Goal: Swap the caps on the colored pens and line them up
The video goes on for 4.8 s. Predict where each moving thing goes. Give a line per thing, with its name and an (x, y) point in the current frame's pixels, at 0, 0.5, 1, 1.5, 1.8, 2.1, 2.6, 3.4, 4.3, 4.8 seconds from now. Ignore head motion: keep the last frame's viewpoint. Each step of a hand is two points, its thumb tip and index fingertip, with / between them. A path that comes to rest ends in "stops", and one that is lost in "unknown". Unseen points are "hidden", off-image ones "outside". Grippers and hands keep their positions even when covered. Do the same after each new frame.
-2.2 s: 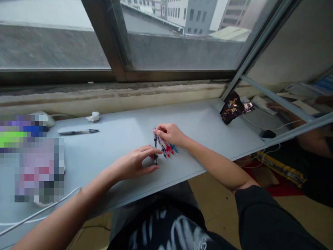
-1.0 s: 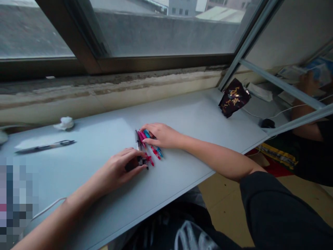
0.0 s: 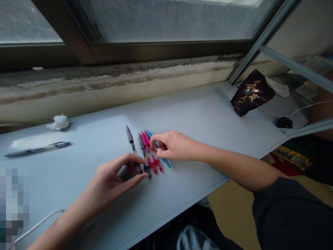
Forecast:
blue pen: (159, 149) (158, 142) (159, 146) (158, 143) (154, 140) (153, 149) (147, 152) (142, 147) (147, 156) (146, 153)
gray and black pen: (134, 149) (135, 149) (136, 152) (138, 155) stops
left hand: (144, 172)/(141, 166) (143, 173)/(141, 171) (144, 174)/(143, 171) (149, 179)/(148, 173) (147, 174)/(148, 166) (144, 169)/(141, 167) (135, 164)/(139, 160) (128, 158)/(131, 164) (136, 161)/(134, 178) (136, 160)/(139, 171)
right hand: (157, 153)/(152, 151) (159, 147)/(155, 148) (158, 151)/(157, 152) (155, 148)/(157, 146) (147, 147)/(151, 131) (135, 165)/(150, 151) (140, 139)/(168, 156) (151, 149)/(153, 139) (156, 159)/(163, 160) (153, 152)/(162, 146)

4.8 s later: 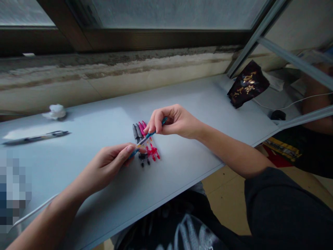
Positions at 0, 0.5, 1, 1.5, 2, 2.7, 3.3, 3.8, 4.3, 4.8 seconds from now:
blue pen: (144, 140) (144, 136) (143, 136) (138, 145) (137, 142) (135, 141) (139, 145) (146, 151) (148, 149) (148, 148)
left hand: (135, 147)/(137, 159) (136, 154)/(138, 158) (134, 156)/(137, 160) (137, 153)/(135, 159) (135, 150)/(136, 152) (133, 148)/(135, 151) (136, 153)/(139, 147) (150, 178)/(150, 172) (154, 176)/(152, 171) (154, 174)/(153, 169)
right hand: (151, 136)/(159, 132) (148, 125)/(153, 114) (149, 113)/(154, 110) (141, 135)/(148, 131) (148, 130)/(160, 134) (150, 136)/(159, 138) (149, 133)/(171, 138) (140, 132)/(156, 136) (138, 139)/(156, 140) (136, 142)/(156, 143)

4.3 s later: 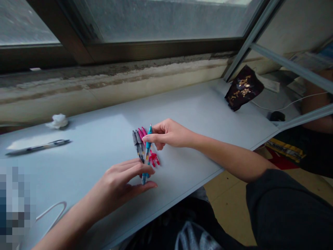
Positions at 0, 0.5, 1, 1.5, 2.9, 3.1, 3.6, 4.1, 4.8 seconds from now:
blue pen: (147, 156) (147, 156) (150, 156) (149, 158) (164, 140) (166, 139) (167, 142) stops
pink pen: (152, 150) (152, 150) (152, 150) (152, 150) (152, 150) (152, 150) (150, 144) (153, 139) (157, 131)
left hand: (154, 183)/(152, 177) (154, 181)/(153, 175) (154, 178)/(155, 170) (156, 181)/(155, 173) (146, 162)/(152, 154) (145, 160)/(151, 151) (146, 159)/(149, 153) stops
right hand: (137, 146)/(155, 146) (136, 149)/(155, 149) (136, 147)/(154, 147) (136, 146)/(154, 149) (154, 132)/(166, 135) (153, 132)/(160, 131) (153, 152)/(155, 148) (155, 143)/(158, 140) (159, 134)/(162, 137)

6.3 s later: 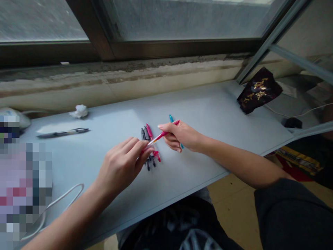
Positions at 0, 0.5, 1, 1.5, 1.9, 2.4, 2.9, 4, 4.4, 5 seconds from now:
pink pen: (156, 139) (150, 139) (149, 138) (150, 138) (151, 135) (154, 138) (155, 134) (150, 138) (149, 145) (146, 142)
left hand: (150, 149)/(147, 155) (146, 147)/(143, 158) (145, 146)/(143, 157) (145, 145)/(146, 154) (144, 144)/(149, 142) (143, 145)/(144, 159) (149, 147)/(151, 149) (149, 144)/(148, 146) (150, 149)/(149, 147) (147, 145)/(147, 144)
right hand: (151, 127)/(177, 139) (155, 130)/(171, 139) (159, 130)/(163, 134) (160, 133)/(162, 127) (161, 133)/(163, 119) (164, 136)/(159, 118) (164, 124)/(165, 112) (155, 136)/(158, 130) (151, 136)/(167, 140) (156, 131)/(165, 134)

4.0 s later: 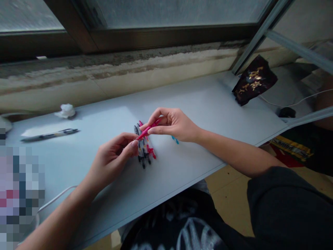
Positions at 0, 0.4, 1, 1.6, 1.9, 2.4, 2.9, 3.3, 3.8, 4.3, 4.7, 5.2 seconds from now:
pink pen: (140, 136) (140, 143) (137, 143) (141, 143) (141, 145) (155, 144) (151, 143) (152, 143) (152, 142) (154, 141) (168, 132) (168, 132)
left hand: (141, 143)/(141, 144) (143, 147)/(142, 145) (140, 143)/(141, 142) (142, 145)/(143, 142) (141, 146)/(145, 141) (154, 166)/(160, 162) (157, 167)/(157, 162) (157, 166)/(157, 162) (157, 167)/(157, 162) (159, 169)/(160, 154) (156, 157)/(156, 146) (156, 158)/(154, 148)
right hand: (147, 134)/(150, 127) (142, 135)/(161, 137) (147, 129)/(158, 131) (143, 127)/(169, 136) (142, 128)/(171, 137) (145, 122)/(159, 128) (143, 134)/(153, 134) (143, 136)/(151, 137) (144, 135)/(152, 139) (147, 129)/(155, 135) (160, 126)/(167, 128) (161, 127)/(164, 118)

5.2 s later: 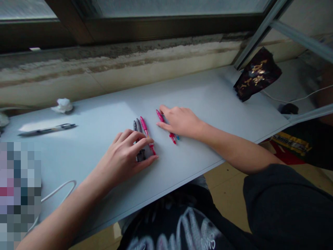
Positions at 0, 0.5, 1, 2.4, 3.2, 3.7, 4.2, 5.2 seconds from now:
pink pen: (148, 136) (149, 135) (142, 126) (143, 131) (140, 126) (142, 124) (144, 130) (146, 126)
left hand: (155, 154)/(152, 144) (154, 153)/(153, 143) (135, 139)/(133, 142) (131, 136)/(135, 147) (129, 133)/(135, 139) (136, 137)/(136, 135) (134, 140)/(140, 136) (139, 147)/(140, 138)
right hand: (160, 123)/(163, 114) (165, 120)/(159, 116) (149, 133)/(155, 134) (144, 137)/(155, 132) (147, 126)/(150, 122) (152, 122)/(151, 118) (157, 125)/(164, 126) (152, 117)/(157, 108)

